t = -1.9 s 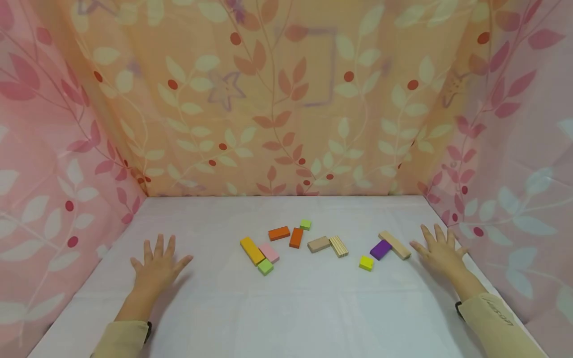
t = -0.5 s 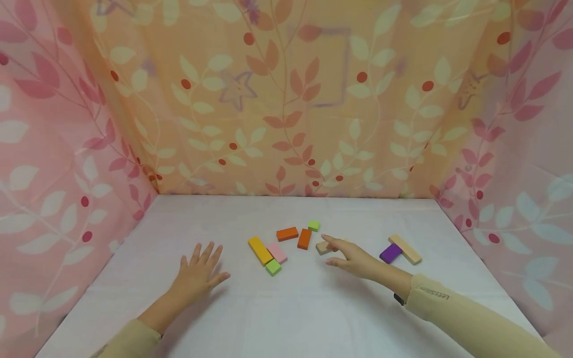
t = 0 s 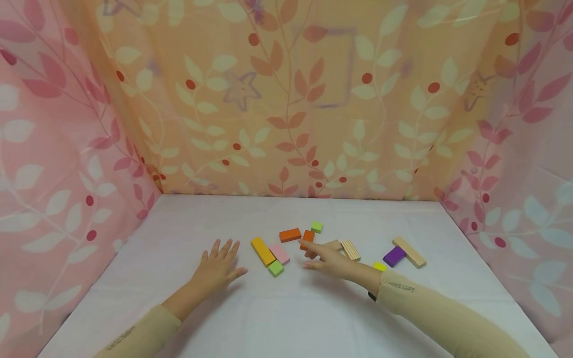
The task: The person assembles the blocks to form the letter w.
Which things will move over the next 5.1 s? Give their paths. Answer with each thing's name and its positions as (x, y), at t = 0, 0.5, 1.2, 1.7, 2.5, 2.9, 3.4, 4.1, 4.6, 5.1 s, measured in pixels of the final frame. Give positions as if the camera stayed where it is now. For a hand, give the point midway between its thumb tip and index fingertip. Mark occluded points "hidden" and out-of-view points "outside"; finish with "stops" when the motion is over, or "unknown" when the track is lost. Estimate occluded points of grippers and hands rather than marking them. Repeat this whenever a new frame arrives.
long yellow-orange block: (263, 251) (263, 251) (263, 251) (262, 251) (255, 249) (254, 247) (293, 276) (295, 278) (284, 272) (283, 271)
pink block: (280, 255) (280, 255) (279, 253) (282, 250) (274, 246) stops
left hand: (239, 258) (250, 255) (256, 247) (256, 250) (245, 242) (244, 240) (284, 265) (291, 278) (285, 284) (281, 283)
right hand: (300, 255) (285, 253) (276, 254) (281, 249) (272, 245) stops

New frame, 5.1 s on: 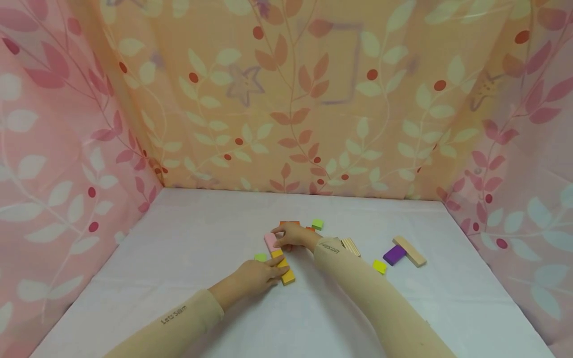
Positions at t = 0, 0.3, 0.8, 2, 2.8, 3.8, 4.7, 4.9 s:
small green square block: (261, 258) (261, 258) (261, 258) (259, 262) (290, 257) (299, 284) stops
left hand: (281, 279) (281, 278) (281, 278) (240, 284) (266, 261) (277, 253) stops
right hand: (270, 240) (271, 241) (270, 240) (259, 261) (289, 260) (298, 289) (299, 271) (304, 250)

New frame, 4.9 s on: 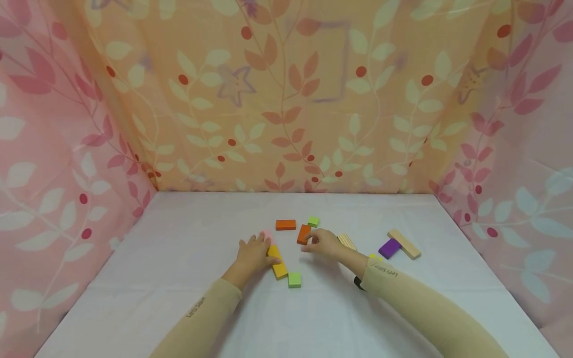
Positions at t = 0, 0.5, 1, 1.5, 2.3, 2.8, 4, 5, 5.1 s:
orange block: (304, 235) (304, 234) (304, 235) (305, 247) (306, 262) stops
orange block: (286, 225) (286, 225) (286, 225) (286, 225) (286, 225) (286, 225) (286, 225) (292, 231) (295, 233)
right hand: (301, 248) (303, 232) (302, 235) (305, 242) (302, 259) (303, 260) (289, 227) (296, 231) (299, 232)

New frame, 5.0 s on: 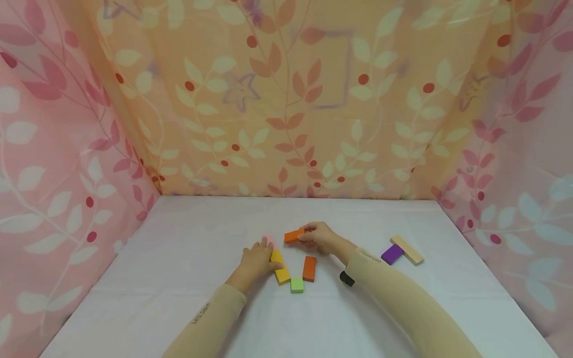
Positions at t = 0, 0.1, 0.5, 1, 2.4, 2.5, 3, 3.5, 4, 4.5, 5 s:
orange block: (295, 236) (298, 237) (313, 241) (318, 241) (313, 246) stops
small green square block: (316, 225) (316, 225) (316, 225) (316, 225) (316, 225) (316, 225) (316, 225) (316, 225) (325, 219) (327, 232) (323, 234)
right hand: (298, 235) (301, 237) (317, 236) (316, 233) (310, 245) (309, 245) (314, 234) (317, 227) (325, 222) (327, 230) (322, 235)

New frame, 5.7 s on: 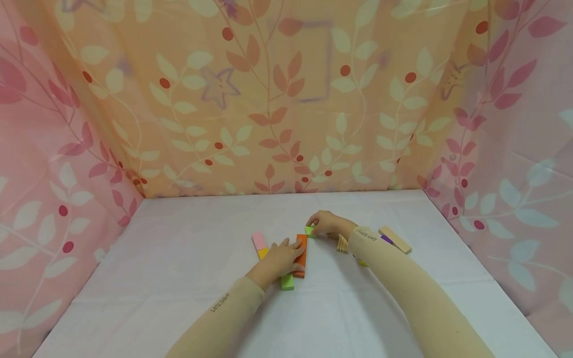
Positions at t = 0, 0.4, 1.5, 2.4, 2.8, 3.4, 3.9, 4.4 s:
plain tan wooden block: (334, 230) (334, 230) (334, 229) (324, 244) stops
right hand: (309, 232) (319, 220) (332, 228) (323, 241) (324, 242) (323, 242) (322, 241) (340, 236)

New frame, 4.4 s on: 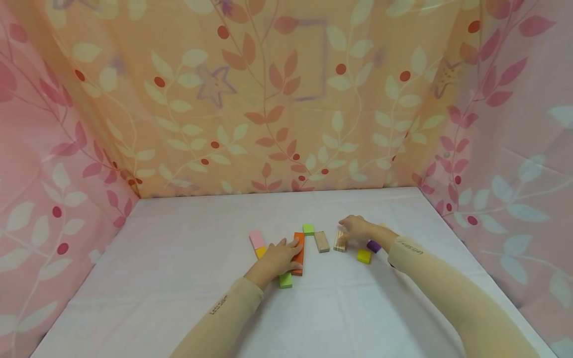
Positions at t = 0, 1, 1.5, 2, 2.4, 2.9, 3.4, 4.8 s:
striped wooden block: (341, 240) (338, 242) (334, 256) (330, 263) stops
small yellow square block: (364, 256) (364, 256) (364, 256) (364, 256) (364, 256) (364, 256) (365, 255) (351, 276)
right hand: (337, 233) (336, 239) (332, 252) (330, 265) (329, 267) (329, 265) (358, 251) (348, 278)

